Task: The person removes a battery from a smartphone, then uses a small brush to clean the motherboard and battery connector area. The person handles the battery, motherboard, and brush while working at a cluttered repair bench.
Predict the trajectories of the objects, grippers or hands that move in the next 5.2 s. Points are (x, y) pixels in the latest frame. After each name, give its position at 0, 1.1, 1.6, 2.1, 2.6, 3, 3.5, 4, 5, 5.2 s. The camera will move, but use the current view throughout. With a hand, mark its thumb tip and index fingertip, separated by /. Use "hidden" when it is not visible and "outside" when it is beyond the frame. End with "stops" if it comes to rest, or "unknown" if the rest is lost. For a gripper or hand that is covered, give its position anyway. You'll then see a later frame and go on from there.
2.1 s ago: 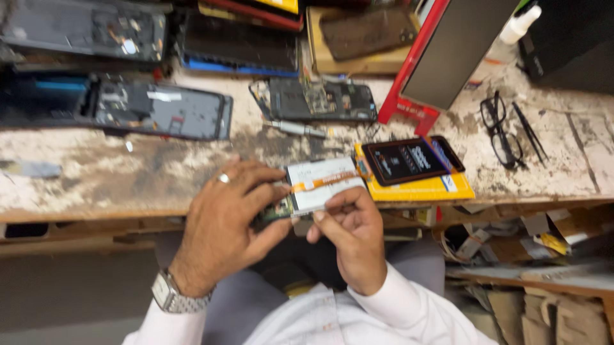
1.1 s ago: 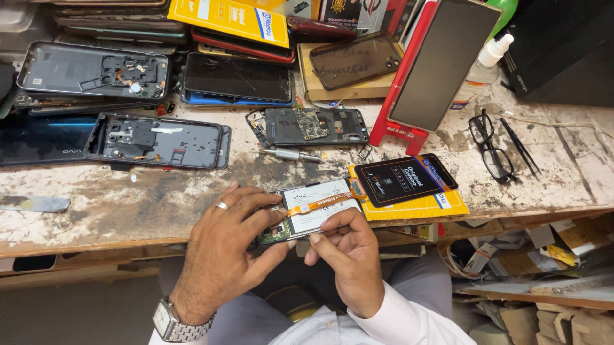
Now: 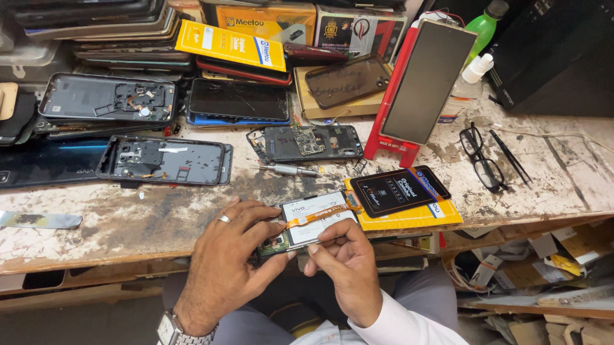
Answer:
left hand: (285, 259)/(279, 230) (284, 259)/(278, 229) (284, 259)/(278, 228) (284, 259)/(278, 229) (284, 259)/(278, 229) (284, 259)/(278, 228) (284, 259)/(278, 229) (285, 255)/(278, 228) (277, 256)/(269, 217) (278, 256)/(272, 213)

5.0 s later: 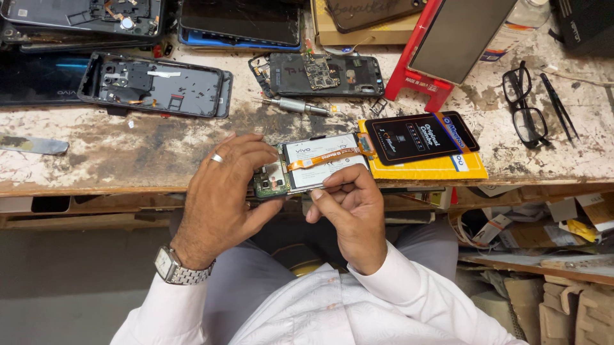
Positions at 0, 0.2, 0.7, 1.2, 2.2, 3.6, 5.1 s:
left hand: (279, 199)/(271, 158) (280, 199)/(274, 154) (279, 198)/(278, 166) (279, 201)/(281, 172) (265, 187)/(275, 167) (267, 186)/(274, 165) (271, 192)/(277, 171)
right hand: (317, 193)/(330, 184) (317, 193)/(330, 184) (317, 191)/(328, 183) (316, 192)/(328, 183) (321, 188)/(331, 179) (328, 183)/(320, 187) (326, 184)/(319, 188)

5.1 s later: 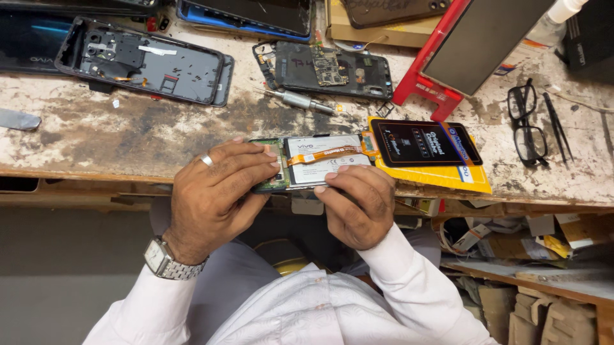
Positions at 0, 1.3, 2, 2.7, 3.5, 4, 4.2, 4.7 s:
left hand: (266, 190)/(275, 169) (262, 190)/(266, 168) (262, 190)/(266, 167) (262, 196)/(269, 167) (278, 198)/(272, 156) (280, 201)/(270, 155) (278, 198)/(270, 153) (274, 196)/(265, 155)
right hand: (324, 186)/(318, 191) (313, 194)/(312, 191) (313, 195)/(313, 192) (318, 200)/(312, 195) (330, 212)/(330, 205) (327, 211)/(326, 207) (320, 207)/(319, 202) (316, 209)/(316, 205)

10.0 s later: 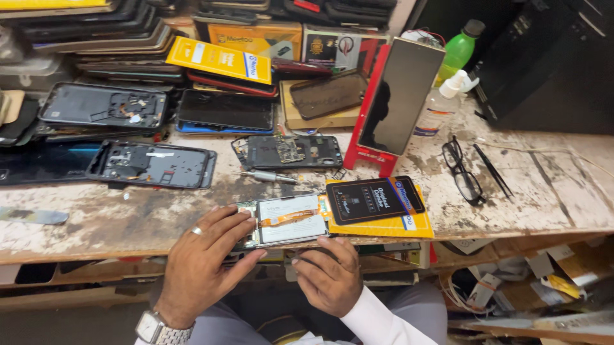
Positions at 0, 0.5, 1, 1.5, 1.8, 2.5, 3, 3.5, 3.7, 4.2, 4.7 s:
left hand: (261, 253)/(250, 221) (260, 253)/(250, 222) (260, 254)/(249, 220) (265, 254)/(246, 212) (267, 252)/(246, 204) (255, 252)/(235, 197) (258, 251)/(237, 196) (256, 252)/(236, 196) (255, 252)/(235, 197) (250, 247)/(240, 207) (248, 245)/(244, 225)
right hand: (301, 269)/(296, 263) (301, 268)/(296, 263) (301, 269)/(297, 264) (331, 258)/(332, 250) (340, 230)/(344, 182) (282, 234)/(276, 210) (279, 227)/(278, 215) (274, 216)/(274, 206) (281, 230)/(274, 208) (278, 222)/(276, 211) (272, 200)/(267, 197)

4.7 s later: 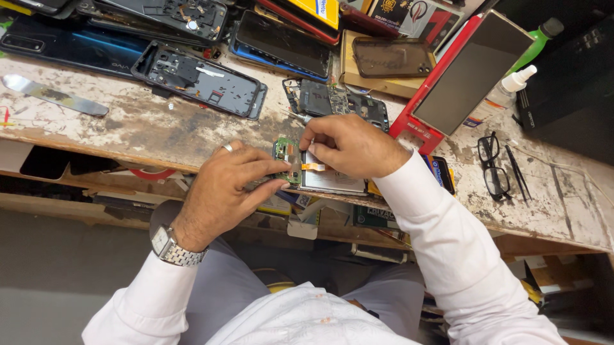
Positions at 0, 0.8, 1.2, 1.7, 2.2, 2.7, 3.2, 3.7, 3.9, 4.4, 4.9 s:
green phone motherboard: (287, 161) (287, 161) (288, 159) (288, 155) (297, 153) (304, 158) (310, 159) stops
black replacement display with orange flex cable: (435, 172) (435, 172) (435, 172) (410, 177) (415, 175) (426, 174) (423, 171) (421, 173) (421, 172) (427, 172) (427, 172)
left hand: (284, 186)/(285, 167) (285, 188)/(284, 168) (285, 184)/(285, 167) (284, 178)/(280, 159) (291, 181)/(289, 162) (297, 186)/(298, 168) (299, 187)/(303, 168) (302, 187)/(305, 170) stops
right hand: (312, 149)/(306, 145) (303, 156)/(307, 151) (335, 150)/(335, 143) (385, 181)/(386, 171) (355, 200)/(357, 150) (358, 174)/(367, 146) (392, 162)/(380, 142) (388, 164)/(376, 147) (386, 164)/(376, 145) (336, 150)/(338, 146) (333, 149)/(335, 139)

